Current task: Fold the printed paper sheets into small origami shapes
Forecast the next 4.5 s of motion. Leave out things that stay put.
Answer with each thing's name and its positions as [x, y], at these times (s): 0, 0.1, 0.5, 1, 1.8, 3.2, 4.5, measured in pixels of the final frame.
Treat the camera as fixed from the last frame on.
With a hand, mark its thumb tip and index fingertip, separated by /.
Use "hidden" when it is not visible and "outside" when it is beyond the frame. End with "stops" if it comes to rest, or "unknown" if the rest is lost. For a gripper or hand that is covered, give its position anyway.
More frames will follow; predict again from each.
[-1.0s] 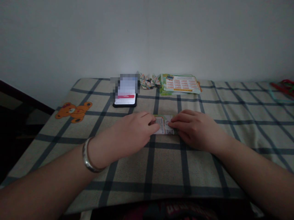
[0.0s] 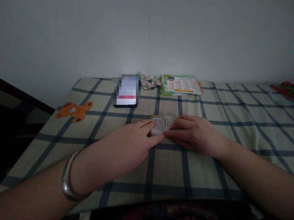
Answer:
left hand: [147, 143]/[163, 135] [146, 142]/[163, 136] [149, 143]/[162, 139] [151, 144]/[162, 140] [153, 138]/[163, 138] [157, 131]/[166, 130] [149, 128]/[155, 131]
right hand: [173, 138]/[165, 135] [173, 139]/[166, 136] [172, 139]/[166, 138] [174, 140]/[168, 140] [187, 140]/[181, 143] [176, 132]/[170, 132] [176, 134]/[172, 134]

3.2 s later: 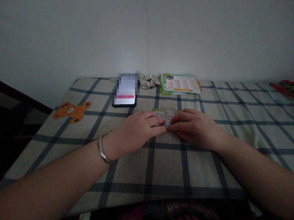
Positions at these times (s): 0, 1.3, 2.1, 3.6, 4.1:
folded green and white printed flyer: [166, 120] [167, 120] [167, 120] [169, 121] [175, 120]
left hand: [156, 131]/[166, 130] [148, 127]/[154, 130] [149, 130]/[152, 129] [153, 125]/[156, 121] [159, 137]/[166, 123]
right hand: [175, 131]/[169, 131] [176, 133]/[171, 133] [180, 131]/[179, 132] [182, 130]/[176, 128] [184, 130]/[178, 126]

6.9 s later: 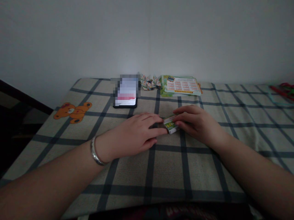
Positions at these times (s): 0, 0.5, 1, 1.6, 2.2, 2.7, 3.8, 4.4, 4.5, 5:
left hand: [155, 138]/[167, 132] [155, 138]/[165, 131] [155, 136]/[164, 129] [156, 134]/[165, 124] [156, 134]/[165, 124] [157, 135]/[165, 124] [160, 136]/[168, 125] stops
right hand: [177, 125]/[173, 122] [177, 126]/[172, 121] [177, 130]/[168, 124] [178, 127]/[165, 120] [179, 126]/[165, 121] [179, 127]/[165, 124] [179, 124]/[173, 123] [180, 124]/[173, 122] [180, 123]/[173, 119] [178, 121]/[174, 114]

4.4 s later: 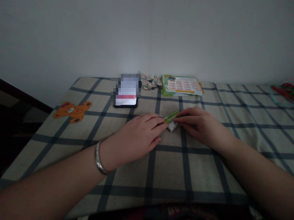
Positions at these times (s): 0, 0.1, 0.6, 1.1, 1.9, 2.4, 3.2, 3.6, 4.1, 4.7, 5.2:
left hand: [161, 137]/[169, 126] [161, 137]/[169, 126] [161, 137]/[170, 126] [161, 137]/[169, 126] [165, 141]/[174, 125] [164, 142]/[173, 125] [165, 143]/[171, 125] [165, 142]/[171, 126] [165, 143]/[172, 127] [165, 145]/[170, 130] [164, 144]/[169, 134]
right hand: [181, 124]/[174, 122] [181, 123]/[174, 120] [180, 122]/[175, 114] [182, 121]/[176, 116] [182, 121]/[174, 117] [182, 119]/[175, 115] [182, 119]/[175, 114] [183, 119]/[176, 115] [182, 120]/[175, 115] [180, 132]/[174, 133] [179, 135]/[175, 135]

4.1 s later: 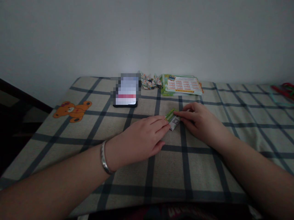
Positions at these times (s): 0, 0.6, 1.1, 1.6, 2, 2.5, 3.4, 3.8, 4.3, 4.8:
left hand: [165, 142]/[171, 127] [165, 144]/[170, 129] [164, 144]/[169, 133] [163, 143]/[168, 135] [163, 143]/[170, 134] [163, 143]/[171, 133] stops
right hand: [182, 119]/[174, 115] [179, 132]/[174, 132] [178, 134]/[174, 134] [180, 131]/[176, 132] [182, 129]/[177, 130] [185, 127]/[182, 126] [189, 120]/[186, 118] [180, 128]/[176, 127] [181, 134]/[175, 132] [187, 121]/[185, 121]

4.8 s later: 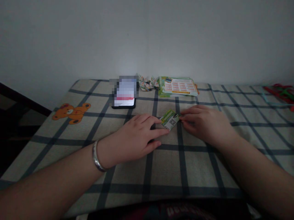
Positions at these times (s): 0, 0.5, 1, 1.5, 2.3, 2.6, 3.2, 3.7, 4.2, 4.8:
folded green and white printed flyer: [170, 120] [170, 119] [167, 125] [167, 119] [165, 122] [165, 123] [165, 121] [165, 119] [164, 116] [164, 116]
left hand: [159, 140]/[168, 131] [154, 130]/[158, 126] [153, 127]/[157, 122] [150, 125]/[155, 120] [155, 124]/[156, 122] [155, 124]/[156, 122] [157, 132]/[163, 130] [156, 132]/[163, 129] [155, 130]/[161, 128] [156, 132]/[166, 128]
right hand: [183, 121]/[182, 121] [172, 126]/[171, 105] [174, 128]/[173, 98] [179, 122]/[170, 106] [175, 128]/[170, 125] [172, 133]/[164, 130] [172, 135]/[172, 132] [175, 125]/[171, 128] [172, 121]/[172, 123] [171, 120]/[171, 121]

